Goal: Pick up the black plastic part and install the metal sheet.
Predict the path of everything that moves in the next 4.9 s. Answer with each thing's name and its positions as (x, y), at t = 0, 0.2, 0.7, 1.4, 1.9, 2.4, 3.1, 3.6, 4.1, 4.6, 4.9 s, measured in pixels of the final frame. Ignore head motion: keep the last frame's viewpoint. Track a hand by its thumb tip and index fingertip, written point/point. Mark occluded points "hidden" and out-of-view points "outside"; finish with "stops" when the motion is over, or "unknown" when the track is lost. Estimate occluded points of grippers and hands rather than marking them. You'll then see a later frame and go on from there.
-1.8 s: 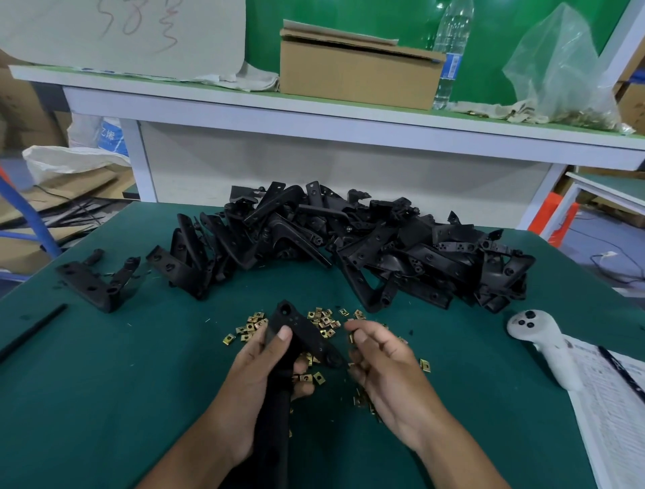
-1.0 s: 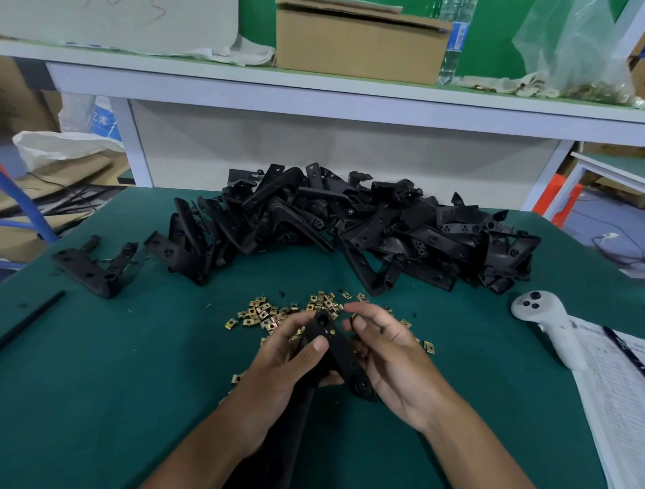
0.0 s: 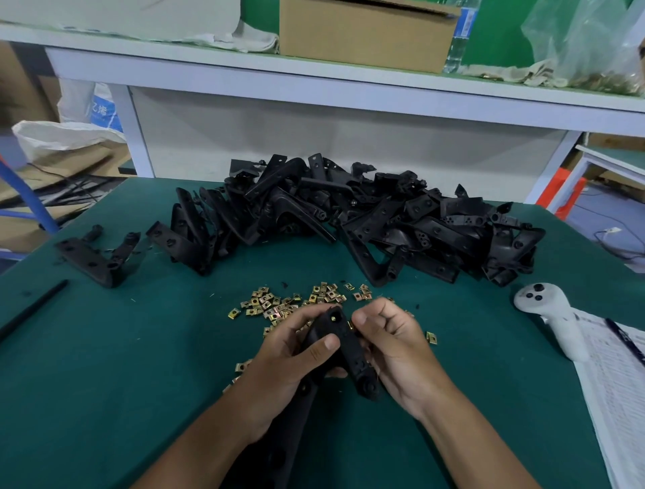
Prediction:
black angled plastic part: (308, 381) (308, 383) (304, 383) (303, 374) (303, 386) (300, 388) (297, 354) (298, 353) (296, 357) (293, 368) (297, 372)
small brass metal clip: (352, 324) (351, 324) (347, 322) (340, 317) (344, 324) (339, 329) (311, 306) (316, 306) (314, 307) (306, 304) (314, 309)
left hand: (341, 334)/(344, 310) (342, 335)/(342, 312) (338, 334)/(334, 319) (334, 327)/(328, 313) (339, 335)/(332, 318) (338, 335)/(330, 318) (322, 325)/(310, 317) (317, 315)/(312, 314) (314, 315)/(312, 317) (339, 346)/(314, 312) (333, 344)/(321, 316)
right hand: (352, 320)/(355, 326) (350, 318)/(353, 325) (352, 313)/(349, 324) (347, 312)/(341, 313) (352, 320)/(347, 339) (345, 321)/(343, 334) (360, 316)/(349, 285) (359, 319)/(355, 303) (362, 309)/(363, 315) (358, 318)/(352, 297) (354, 321)/(358, 307)

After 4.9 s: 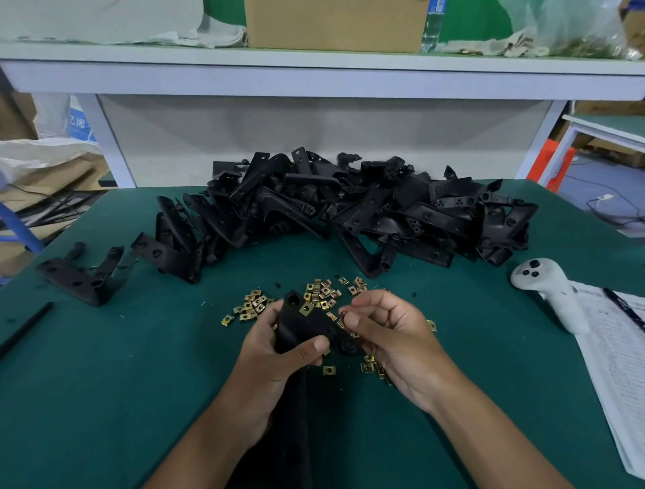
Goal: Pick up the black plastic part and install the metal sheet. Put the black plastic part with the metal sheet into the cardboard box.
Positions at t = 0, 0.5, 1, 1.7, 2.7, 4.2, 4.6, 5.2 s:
black angled plastic part: (293, 375) (293, 377) (295, 380) (294, 392) (301, 370) hidden hidden hidden
small brass metal clip: (306, 309) (308, 310) (308, 311) (317, 322) (299, 304) hidden hidden hidden
small brass metal clip: (343, 318) (344, 321) (341, 326) (344, 343) (328, 320) hidden hidden hidden
left hand: (328, 343)/(315, 315) (329, 345)/(314, 316) (332, 345)/(314, 320) (339, 358)/(322, 332) (318, 327)/(303, 315) unknown
right hand: (347, 319)/(350, 303) (346, 313)/(354, 305) (342, 323)/(352, 315) (343, 340)/(353, 330) (325, 333)/(345, 304) unknown

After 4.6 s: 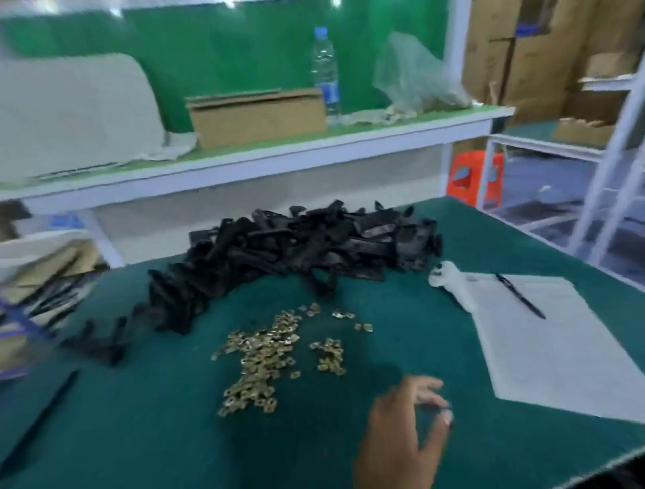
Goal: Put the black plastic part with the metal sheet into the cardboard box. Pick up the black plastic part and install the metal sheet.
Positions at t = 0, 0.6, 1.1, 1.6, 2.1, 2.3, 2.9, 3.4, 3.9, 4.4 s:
black angled plastic part: (316, 282) (317, 289) (290, 386) (254, 377) (295, 404) (295, 405) (293, 408) (292, 406) (241, 371) (266, 387)
small brass metal clip: hidden hidden hidden hidden (285, 331) (281, 331) (278, 344) (279, 350) (192, 326) (236, 333)

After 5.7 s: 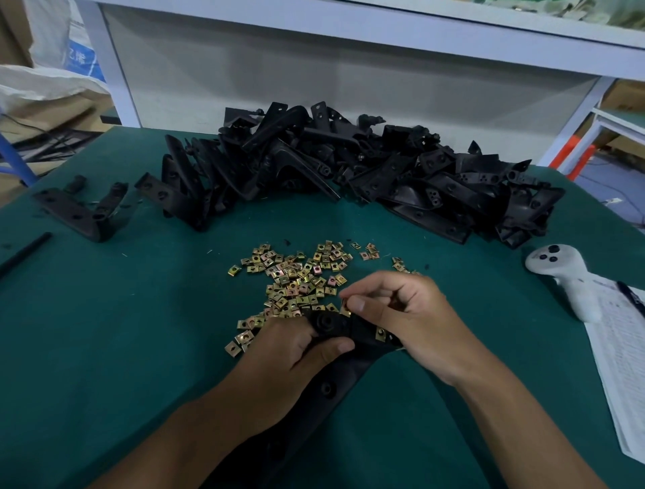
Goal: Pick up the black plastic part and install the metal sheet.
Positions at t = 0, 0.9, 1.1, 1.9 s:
black angled plastic part: (328, 383) (321, 374) (318, 361) (319, 338)
small brass metal clip: (381, 334) (363, 303) (359, 296) (344, 287)
small brass metal clip: (346, 309) (336, 310) (322, 296) (305, 287)
left hand: (351, 335)/(351, 355) (340, 322)/(339, 292) (329, 311)/(331, 283) (308, 304)/(317, 285)
right hand: (352, 300)/(341, 299) (358, 287)/(333, 292) (366, 278)/(344, 270) (346, 299)/(345, 276)

